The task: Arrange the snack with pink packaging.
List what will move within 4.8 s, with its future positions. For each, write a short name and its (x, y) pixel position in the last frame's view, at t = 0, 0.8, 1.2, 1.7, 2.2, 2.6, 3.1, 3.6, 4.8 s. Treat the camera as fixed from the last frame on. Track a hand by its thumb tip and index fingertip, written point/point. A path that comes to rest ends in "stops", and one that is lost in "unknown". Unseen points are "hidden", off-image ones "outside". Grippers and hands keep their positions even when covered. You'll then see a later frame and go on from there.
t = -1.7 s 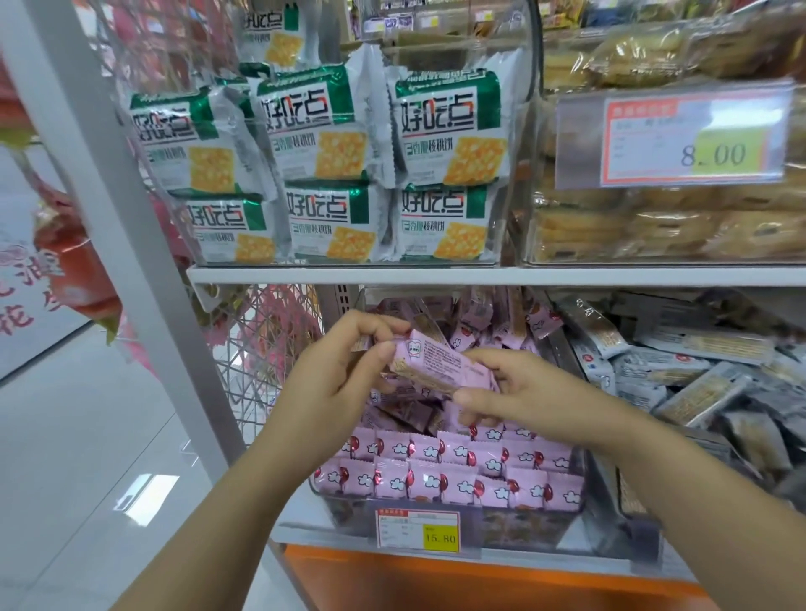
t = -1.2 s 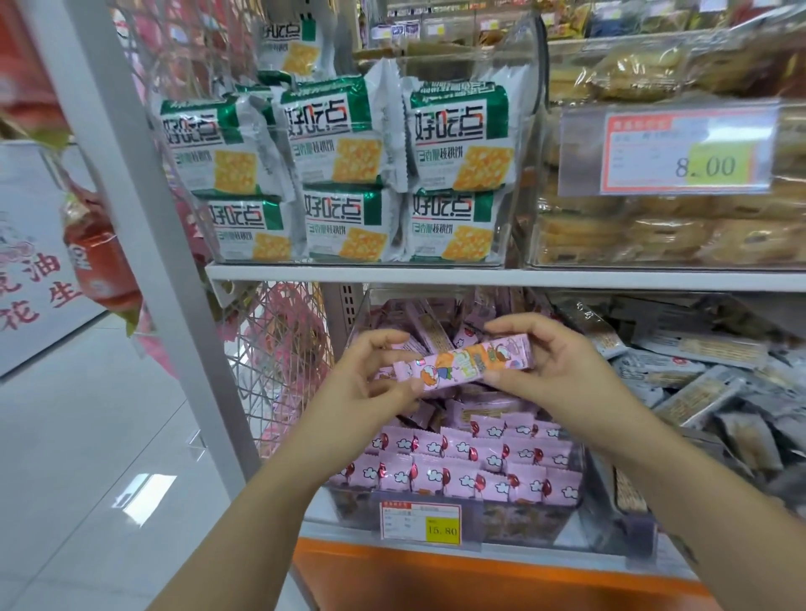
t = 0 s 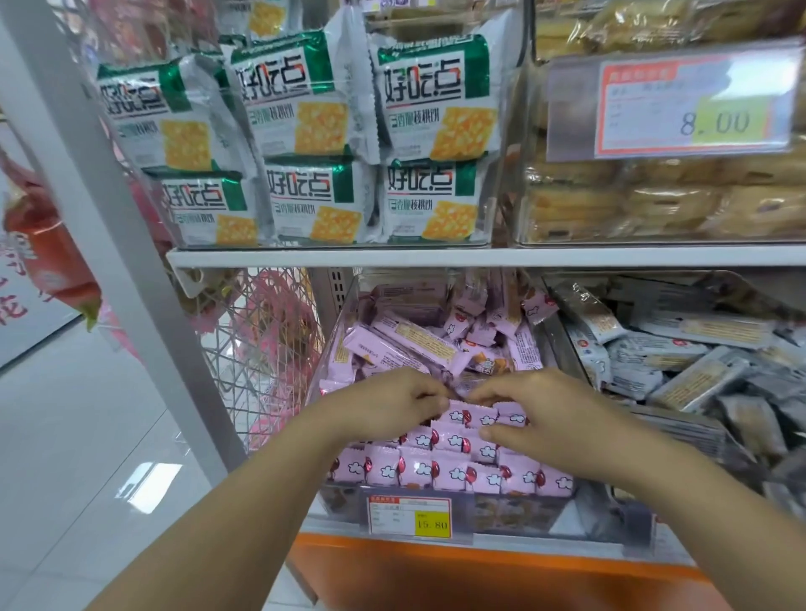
pink snack packet: (469, 416) (447, 413) (447, 413) (447, 413) (447, 413) hidden hidden hidden hidden
pink snack packet: (421, 340) (422, 343) (447, 342) (487, 346) (411, 377) (409, 406) (378, 404) (385, 399) (359, 359)
pink snack packet: (382, 352) (390, 374) (392, 389) (367, 360) (314, 353) (294, 356) (292, 351) (298, 346) (299, 348)
left hand: (449, 395)/(445, 413) (366, 361)/(386, 331) (379, 375)/(403, 339) (358, 353)/(349, 334) (311, 350)/(293, 366) (301, 351)/(284, 366) (296, 350)/(287, 359) (291, 348)/(282, 356) (356, 388)/(365, 358)
right hand: (469, 423)/(453, 386) (450, 374)/(422, 354) (466, 355)/(457, 328) (501, 348)/(500, 322) (408, 366)/(410, 350) (407, 415)/(411, 408) (377, 392)/(371, 381) (385, 387)/(366, 383) (377, 370)/(368, 351)

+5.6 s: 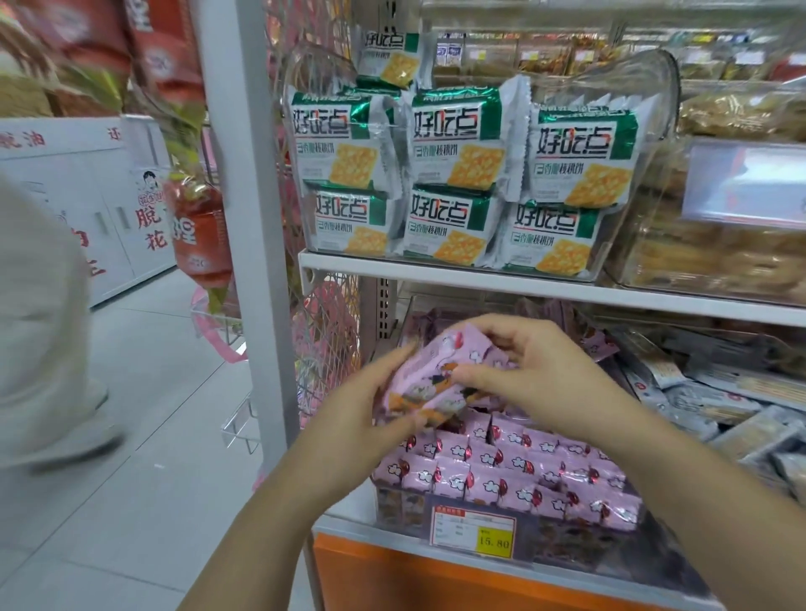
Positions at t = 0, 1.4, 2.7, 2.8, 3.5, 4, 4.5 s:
pink snack packet: (460, 380) (433, 415) (458, 420) (458, 420) hidden hidden hidden
pink snack packet: (426, 373) (400, 410) hidden hidden hidden hidden hidden
pink snack packet: hidden hidden (379, 358) (384, 359) (329, 373) (348, 402) (354, 408)
pink snack packet: hidden hidden (499, 361) (509, 379) hidden hidden hidden
left hand: (425, 411)/(424, 334) (396, 405)/(416, 380) (343, 333)/(356, 324) (351, 333)/(364, 323) (297, 340)/(301, 333) (342, 362)/(346, 364) (347, 365)/(350, 371)
right hand: (446, 370)/(437, 341) (424, 426)/(432, 412) (503, 349)/(492, 315) (514, 367)/(495, 341) (399, 456)/(386, 400) (411, 480)/(383, 420) (402, 466)/(394, 424)

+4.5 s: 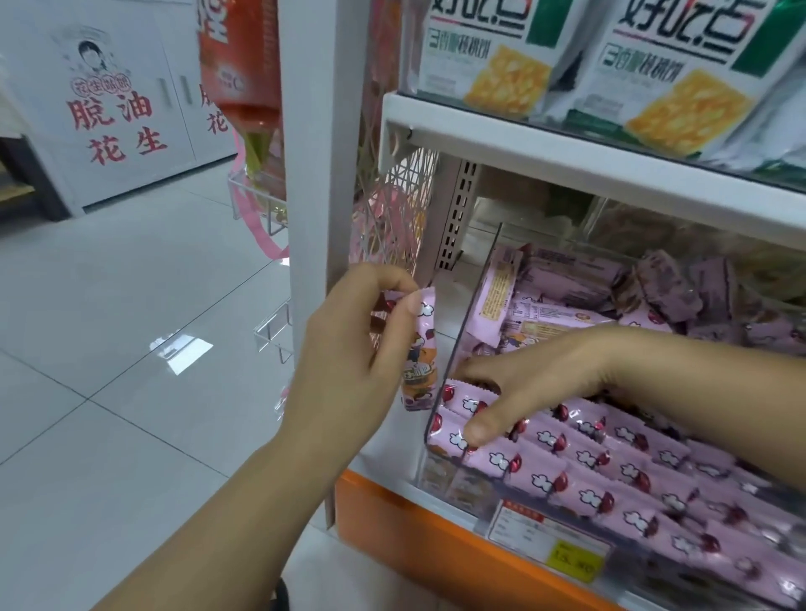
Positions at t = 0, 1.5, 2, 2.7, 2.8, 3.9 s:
pink snack packet: (419, 350) (429, 309) (531, 308) (474, 357) stops
left hand: (418, 289)/(424, 299) (399, 260)/(416, 258) (507, 240)/(527, 233) (484, 342)/(488, 334) (478, 347)/(484, 336) (464, 324)/(468, 334)
right hand: (465, 435)/(449, 372) (521, 407)/(487, 343) (512, 386)/(496, 342) (514, 370)/(484, 344) (515, 357)/(479, 345) (507, 329)/(535, 321)

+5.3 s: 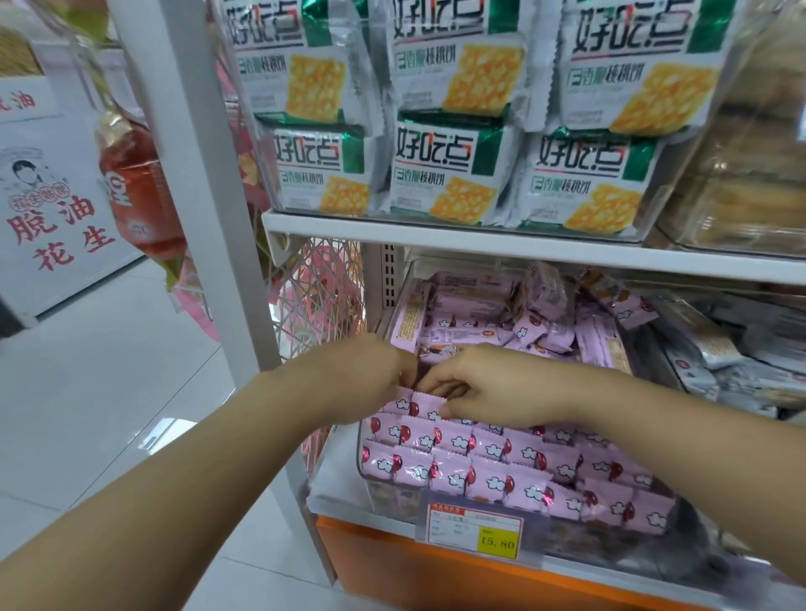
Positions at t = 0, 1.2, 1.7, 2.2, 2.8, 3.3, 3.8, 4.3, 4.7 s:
pink snack packet: (409, 315) (406, 318) (404, 326) (549, 351) (599, 420) (600, 432) (600, 443) stops
pink snack packet: hidden hidden hidden (446, 364) (446, 364) (439, 361) (594, 355) (544, 375) (565, 391)
left hand: (397, 384)/(406, 387) (381, 359)/(394, 343) (382, 363)/(390, 341) (386, 367)/(394, 345) (382, 373)/(394, 349) (390, 341)/(396, 326) (409, 343)/(419, 324) (389, 349)/(402, 332) (386, 338)/(397, 318)
right hand: (432, 404)/(412, 392) (426, 335)/(416, 311) (366, 330)/(390, 295) (530, 386)/(520, 342) (549, 438)/(529, 384) (459, 358)/(441, 347) (604, 374)/(589, 330) (508, 359)/(495, 321) (442, 384)/(426, 365)

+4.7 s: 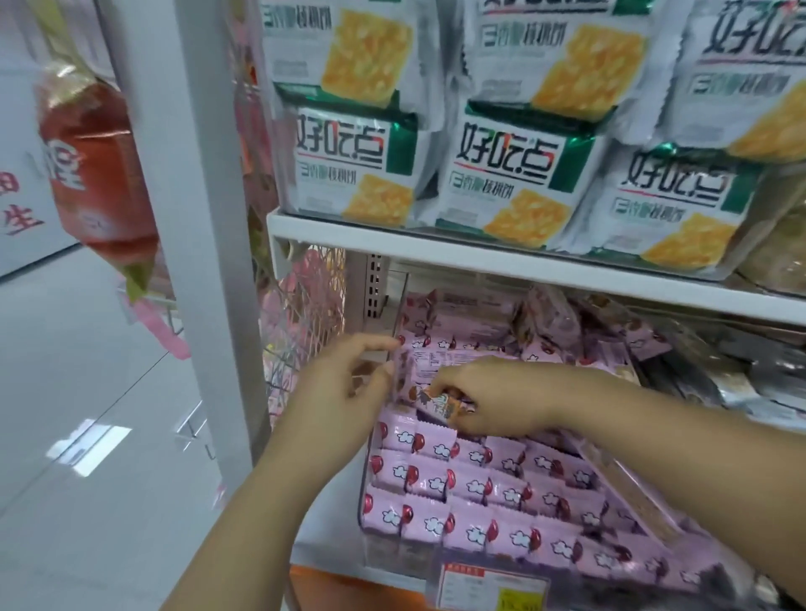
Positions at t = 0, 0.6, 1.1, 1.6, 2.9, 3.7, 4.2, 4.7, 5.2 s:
pink snack packet: (601, 434) (643, 472) stops
pink snack packet: (441, 403) (455, 356) (380, 312) (383, 313) (494, 350) (357, 302) (360, 301) (354, 294) (354, 295)
pink snack packet: hidden hidden (446, 392) (438, 376) (501, 442) (390, 333) (389, 330) stops
left hand: (391, 363)/(408, 342) (416, 345)/(414, 315) (380, 314)/(367, 283) (381, 314)/(366, 284) (493, 364)/(486, 348) (400, 319)/(349, 242) (399, 324)/(340, 250) stops
right hand: (446, 414)/(426, 390) (460, 367)/(440, 317) (448, 371)/(429, 334) (452, 386)/(433, 350) (518, 424)/(494, 367) (424, 448)/(401, 360) (402, 463)/(385, 386) (405, 463)/(389, 384) (401, 469)/(391, 381)

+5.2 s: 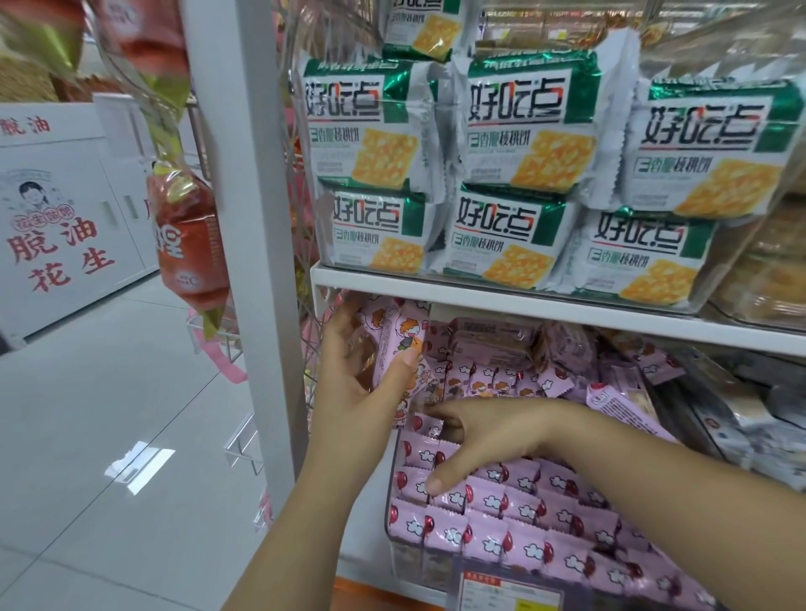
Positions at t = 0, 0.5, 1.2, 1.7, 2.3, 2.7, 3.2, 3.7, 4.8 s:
pink snack packet: (637, 510) (637, 510) (637, 510) (637, 510) (637, 510) (637, 510) (630, 499) (625, 482) (624, 477)
pink snack packet: hidden (666, 504) hidden hidden hidden hidden (713, 473) (716, 446) (711, 444)
pink snack packet: (378, 328) (435, 351) (471, 384) (439, 349) (430, 382) (431, 381) hidden hidden hidden
pink snack packet: (404, 353) (465, 362) (506, 383) (433, 379) (426, 399) (426, 402) hidden hidden hidden
left hand: (413, 348)/(364, 287) (469, 382)/(424, 310) (487, 414)/(457, 321) (402, 388)/(411, 354) (403, 386)/(417, 363) (401, 384)/(414, 350) (512, 406)/(525, 398) (500, 445)/(515, 430) (486, 442)/(507, 431)
right hand: (422, 484)/(414, 404) (462, 378)/(450, 352) (489, 397)/(495, 336) (421, 386)/(427, 329) (418, 408)/(420, 383) (449, 393)/(443, 351) (617, 481)/(588, 432) (621, 500)/(589, 441) (618, 502)/(587, 445)

